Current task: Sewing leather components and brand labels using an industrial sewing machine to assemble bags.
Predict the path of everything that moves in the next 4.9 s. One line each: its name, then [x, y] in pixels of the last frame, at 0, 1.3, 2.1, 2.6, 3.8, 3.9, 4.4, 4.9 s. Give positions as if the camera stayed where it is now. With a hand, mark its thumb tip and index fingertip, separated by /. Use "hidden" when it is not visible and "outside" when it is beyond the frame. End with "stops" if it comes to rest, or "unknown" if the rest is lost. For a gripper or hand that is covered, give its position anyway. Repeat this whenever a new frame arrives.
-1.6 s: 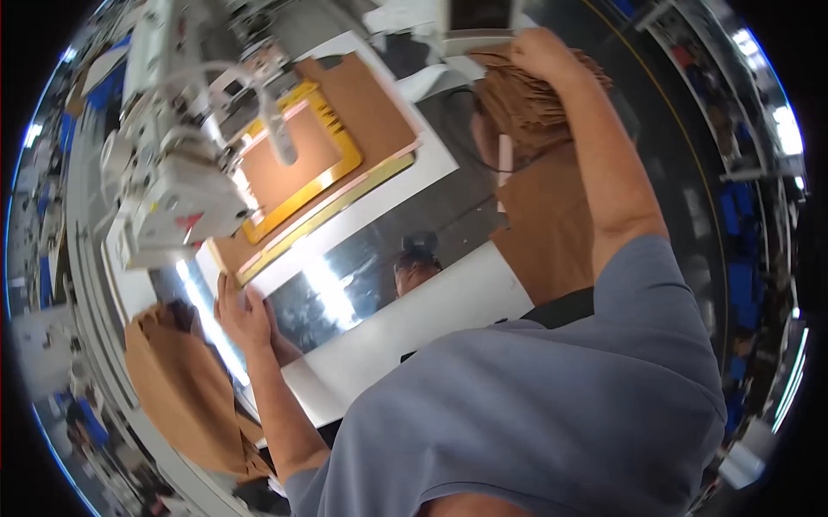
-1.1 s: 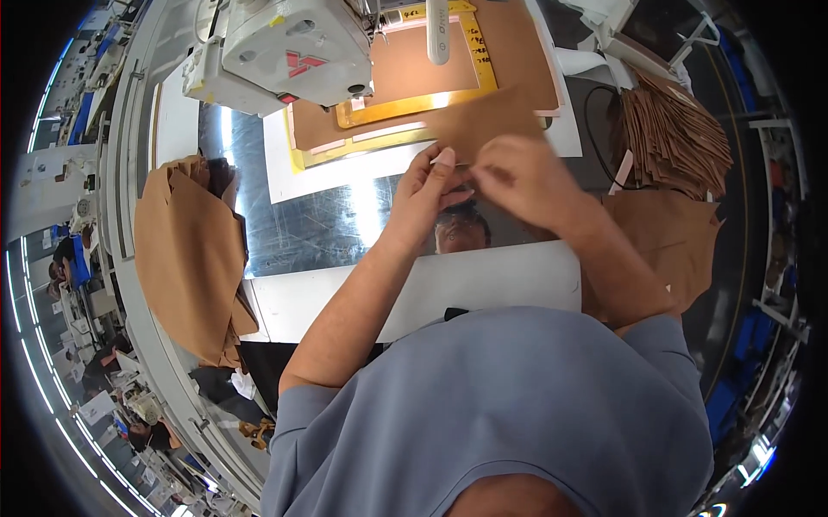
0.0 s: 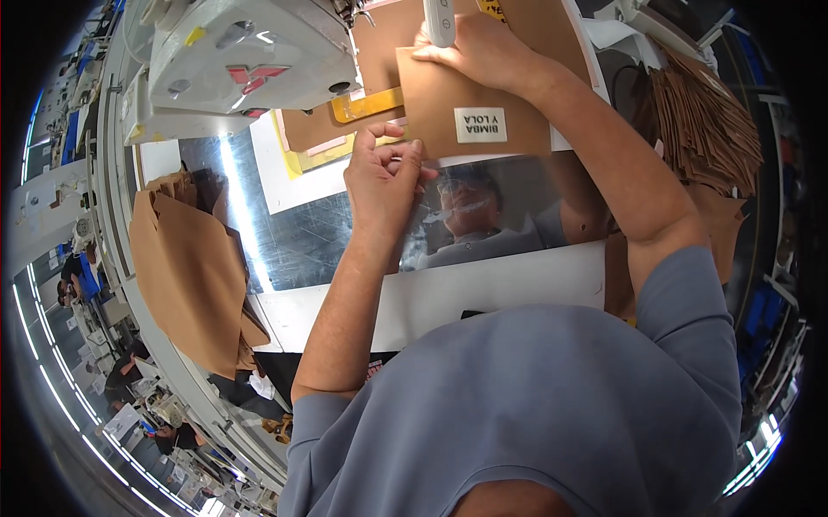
brown pocket piece with white brand label: [472, 103] [418, 60] [403, 65] [388, 74] [413, 61] [411, 62] [412, 56] [414, 55]
left hand: [419, 144]/[403, 134] [373, 117]/[368, 99] [371, 122]/[366, 96] [370, 121]/[366, 97] [398, 129]/[376, 97] [410, 133]/[386, 99] [423, 125]/[384, 87] [426, 124]/[386, 88]
right hand: [430, 59]/[442, 57] [359, 52]/[358, 52] [359, 15]/[357, 7] [352, 47]/[347, 30] unknown

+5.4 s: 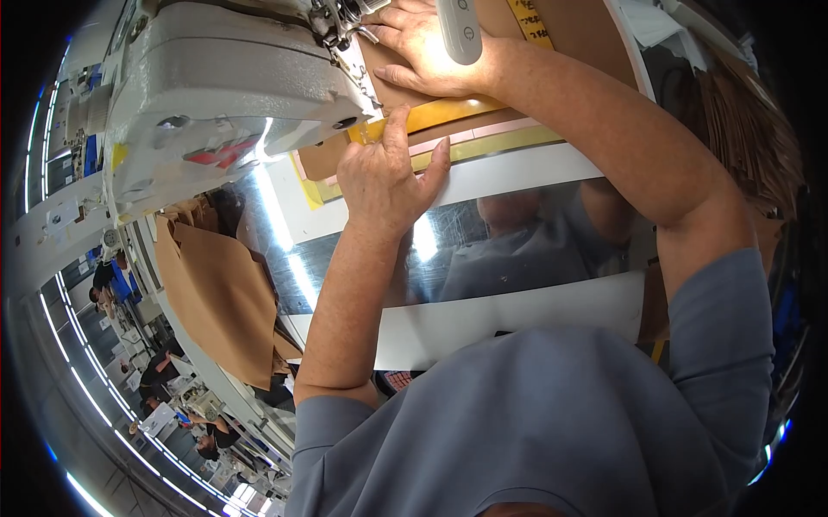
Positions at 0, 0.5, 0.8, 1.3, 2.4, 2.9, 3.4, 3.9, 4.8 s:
brown pocket piece with white brand label: [433, 57] [442, 66] [447, 77] [458, 93] [471, 136] [467, 141] [475, 140] stops
left hand: [442, 145]/[404, 112] [452, 169]/[415, 128] [453, 181]/[419, 141] [455, 205]/[426, 165] [465, 247]/[441, 208] [430, 163]/[420, 127] [483, 162]/[462, 115] [490, 91]/[487, 65] [506, 74]/[497, 67]
right hand: [385, 70]/[372, 25] [396, 82]/[376, 44] [401, 90]/[376, 55] [409, 111]/[384, 75] [420, 161]/[401, 116] [434, 141]/[408, 122] [521, 83]/[533, 60] [510, 84]/[512, 68] [524, 69]/[534, 67]

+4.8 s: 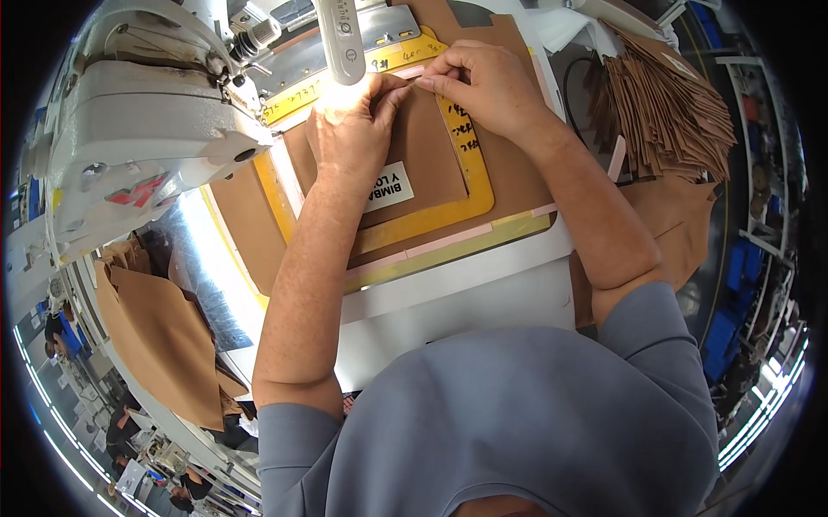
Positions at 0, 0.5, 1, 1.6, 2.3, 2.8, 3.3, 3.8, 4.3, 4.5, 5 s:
left hand: [406, 89]/[397, 83] [407, 82]/[393, 83] [404, 79]/[393, 79] [436, 138]/[423, 87] [438, 153]/[416, 95] [397, 154]/[361, 105] [390, 160]/[357, 113] [367, 169]/[335, 126] [354, 171]/[321, 129] [350, 174]/[314, 131] [344, 172]/[311, 137]
right hand: [424, 82]/[435, 78] [430, 80]/[441, 78] [432, 85]/[441, 78] [432, 87]/[440, 74] [437, 118]/[423, 94] [406, 131]/[387, 92] [389, 143]/[374, 102] [374, 148]/[358, 108] [360, 157]/[329, 119] [354, 160]/[323, 120] [356, 156]/[322, 115]

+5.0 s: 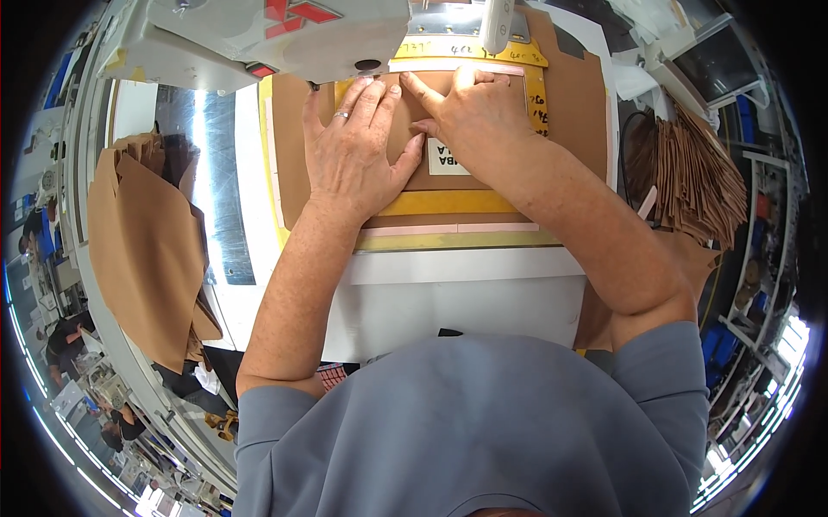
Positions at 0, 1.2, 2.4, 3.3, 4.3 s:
brown pocket piece with white brand label: [440, 132] [401, 135] [350, 138] [314, 142] [314, 144]
left hand: [412, 134]/[393, 89] [372, 133]/[348, 83] [319, 134]/[294, 99] [293, 138]/[263, 104] [373, 124]/[377, 80]
right hand: [424, 124]/[408, 75] [409, 125]/[417, 79] [405, 137]/[415, 92] [380, 138]/[382, 95] [398, 148]/[397, 99]

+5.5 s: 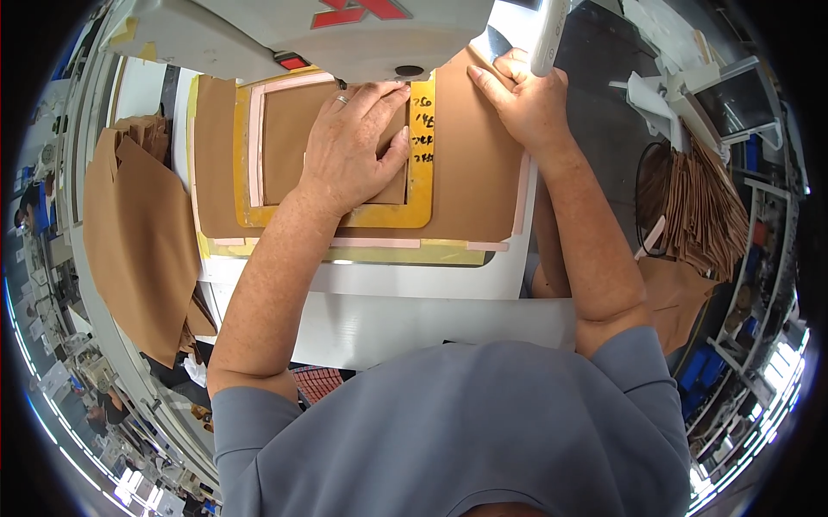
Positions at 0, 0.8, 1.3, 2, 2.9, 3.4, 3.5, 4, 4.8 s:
brown pocket piece with white brand label: [333, 145] [332, 143] [334, 144] [336, 140] [338, 140] [322, 142] [327, 139] [334, 127] [334, 141]
short pink strip: [652, 235] [652, 235] [652, 235] [652, 235] [652, 235] [654, 237] [654, 237] [655, 239] [623, 210]
left hand: [402, 132]/[406, 91] [401, 131]/[407, 93] [398, 170]/[407, 99] [389, 187]/[407, 92] [392, 186]/[408, 94] [372, 193]/[391, 98] [372, 192]/[390, 98] [367, 182]/[387, 90] [463, 246]/[457, 211]
right hand: [473, 70]/[504, 83] [475, 70]/[497, 76] [474, 69]/[497, 74] [478, 67]/[487, 47] [489, 91]/[517, 94] [613, 87]/[630, 73] [617, 94]/[635, 81] [645, 221]/[657, 222] [644, 191]/[643, 172]

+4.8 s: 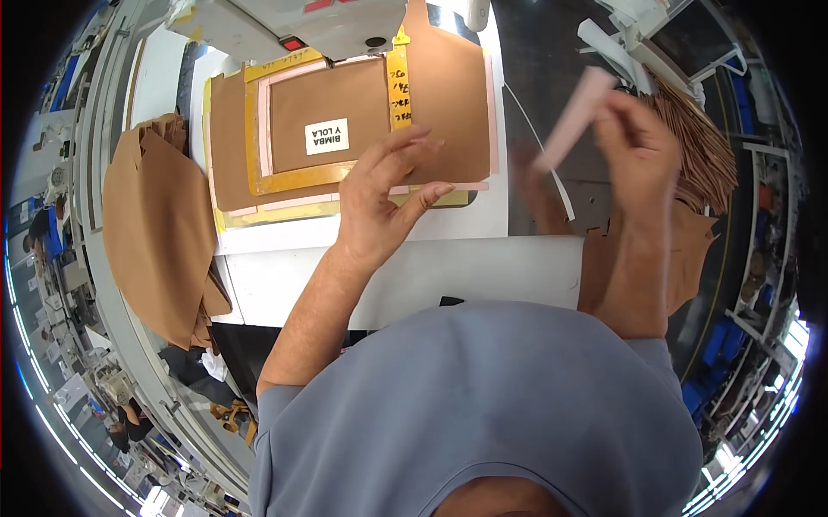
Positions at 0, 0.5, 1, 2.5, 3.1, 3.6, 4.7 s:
short pink strip: [573, 119] [348, 118] [372, 107] stops
left hand: [442, 179]/[432, 148] [360, 126]/[351, 103] [377, 117]/[374, 85] [382, 141]/[381, 82] [365, 143]/[384, 82] [366, 146]/[386, 81] [377, 150]/[385, 78]
right hand: [597, 109]/[595, 96] [391, 101]/[398, 97] [407, 141]/[410, 133] [402, 162]/[387, 150] [398, 171]/[391, 153] [410, 169]/[396, 151] [411, 162]/[402, 147]

